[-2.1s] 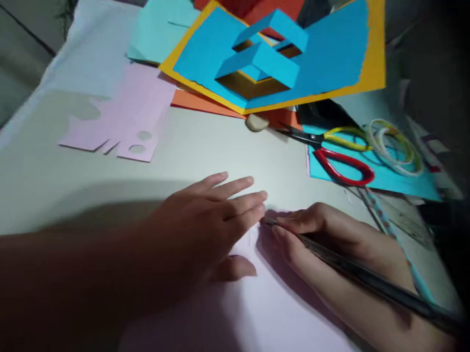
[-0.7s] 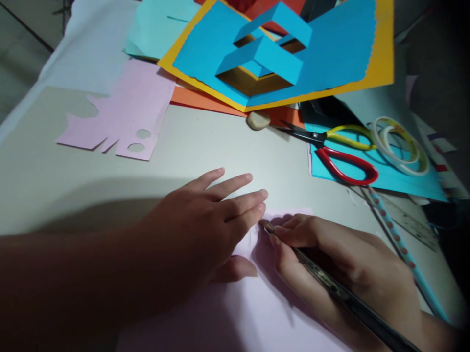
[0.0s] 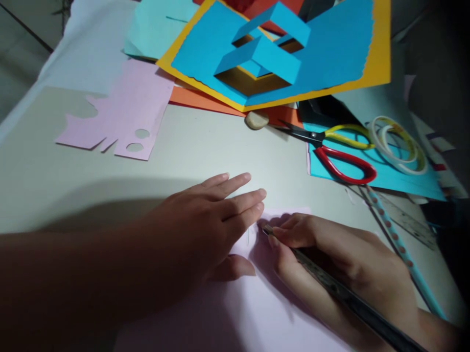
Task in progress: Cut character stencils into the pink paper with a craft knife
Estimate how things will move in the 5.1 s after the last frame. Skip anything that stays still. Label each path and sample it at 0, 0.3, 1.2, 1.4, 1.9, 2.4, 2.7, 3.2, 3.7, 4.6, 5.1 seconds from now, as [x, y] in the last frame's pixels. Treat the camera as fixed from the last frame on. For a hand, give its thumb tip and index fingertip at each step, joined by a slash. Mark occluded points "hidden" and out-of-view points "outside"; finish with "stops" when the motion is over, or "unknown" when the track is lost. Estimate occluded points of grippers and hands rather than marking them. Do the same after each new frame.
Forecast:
dark metal craft knife: [339, 290] [361, 263] [363, 246] [363, 246] [363, 245] [361, 247] [361, 245] [360, 252] [359, 255] [354, 277] [353, 281]
right hand: [275, 243]/[274, 254] [283, 234]/[283, 228] [280, 232]/[271, 232] [278, 232]/[272, 235] [276, 229]/[267, 226] [276, 230]/[267, 231] [275, 229]/[268, 230] [274, 229]/[266, 227] [276, 231]/[271, 234] [275, 229]/[271, 243] [275, 230]/[272, 239]

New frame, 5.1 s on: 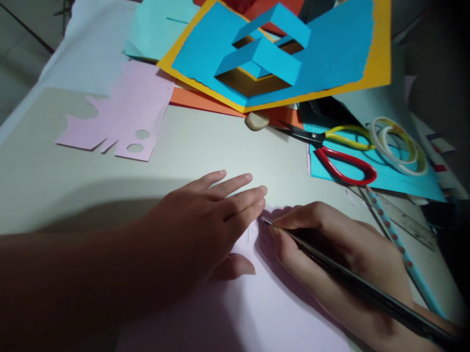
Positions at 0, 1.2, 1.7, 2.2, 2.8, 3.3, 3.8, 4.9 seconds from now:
dark metal craft knife: [354, 283] [342, 290] [344, 291] [343, 293] [342, 283] [355, 278] stops
left hand: [252, 259]/[265, 201] [251, 260]/[265, 205] [251, 262]/[264, 206] [259, 259]/[265, 203] [253, 263]/[269, 209] stops
right hand: [275, 232]/[272, 241] [274, 239]/[274, 252] [278, 238]/[278, 255] [273, 237]/[273, 252] [259, 258]/[274, 257] [277, 245]/[278, 254] [272, 246]/[277, 250] [274, 247]/[275, 254]

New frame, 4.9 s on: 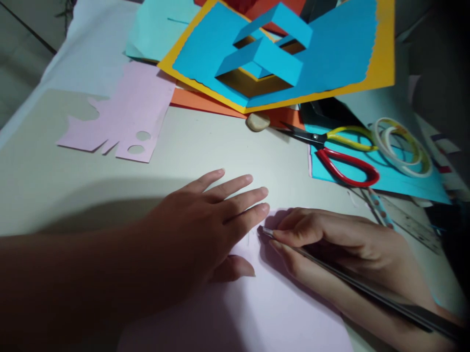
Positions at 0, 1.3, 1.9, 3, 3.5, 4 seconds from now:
right hand: [275, 250]/[276, 257] [275, 245]/[277, 257] [279, 238]/[276, 242] [276, 243]/[277, 251] [278, 239]/[274, 245] [282, 244]/[277, 253]

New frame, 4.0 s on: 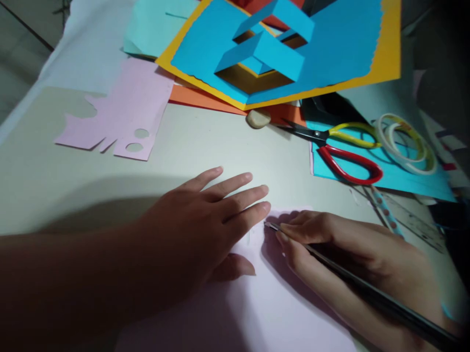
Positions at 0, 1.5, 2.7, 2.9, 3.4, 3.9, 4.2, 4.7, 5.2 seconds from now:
dark metal craft knife: [357, 284] [353, 289] [362, 284] [340, 294] [336, 285] [343, 282] [350, 277] [353, 276] [362, 261]
right hand: [283, 243]/[278, 252] [282, 243]/[286, 268] [287, 250]/[283, 251] [271, 257]/[274, 261] [252, 268]/[263, 266] [271, 253]/[278, 267] [274, 248]/[276, 261] [278, 247]/[278, 259] [259, 247]/[272, 245]

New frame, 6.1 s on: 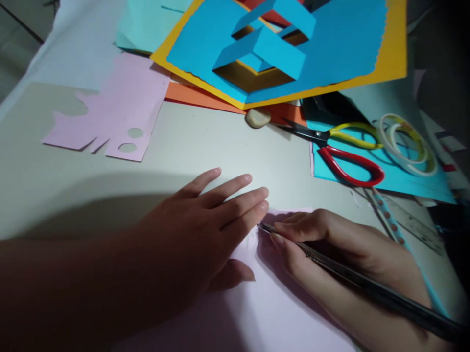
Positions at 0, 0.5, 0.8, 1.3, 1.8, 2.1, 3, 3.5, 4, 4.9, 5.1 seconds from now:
dark metal craft knife: [352, 278] [333, 293] [336, 293] [334, 295] [332, 296] [330, 295] [326, 300] [324, 300] [322, 299] [316, 301] [315, 300]
right hand: [266, 242]/[273, 250] [275, 241]/[282, 270] [269, 247]/[278, 265] [283, 245]/[282, 271] [280, 244]/[270, 254] [281, 246]/[272, 255] [278, 247]/[282, 279] [285, 249]/[302, 300] [279, 252]/[291, 291] [279, 257]/[273, 273] [277, 258]/[287, 298]

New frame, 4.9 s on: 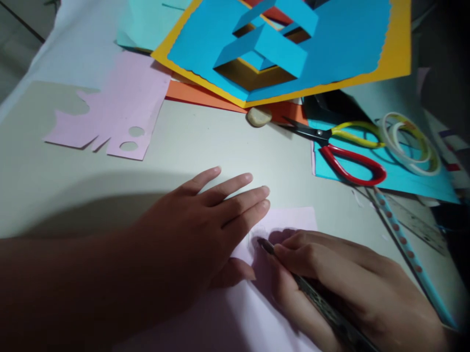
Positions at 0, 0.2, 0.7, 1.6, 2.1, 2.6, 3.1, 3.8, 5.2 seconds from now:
dark metal craft knife: [316, 299] [314, 299] [360, 288] [340, 291] [334, 291] [329, 293] [327, 293] [324, 295] [317, 297]
right hand: [280, 256]/[273, 271] [277, 257]/[287, 296] [287, 241]/[284, 252] [265, 252]/[278, 268] [282, 248]/[287, 269] [264, 267]/[287, 297] [283, 244]/[309, 290] [283, 248]/[307, 293] [284, 252]/[296, 298]

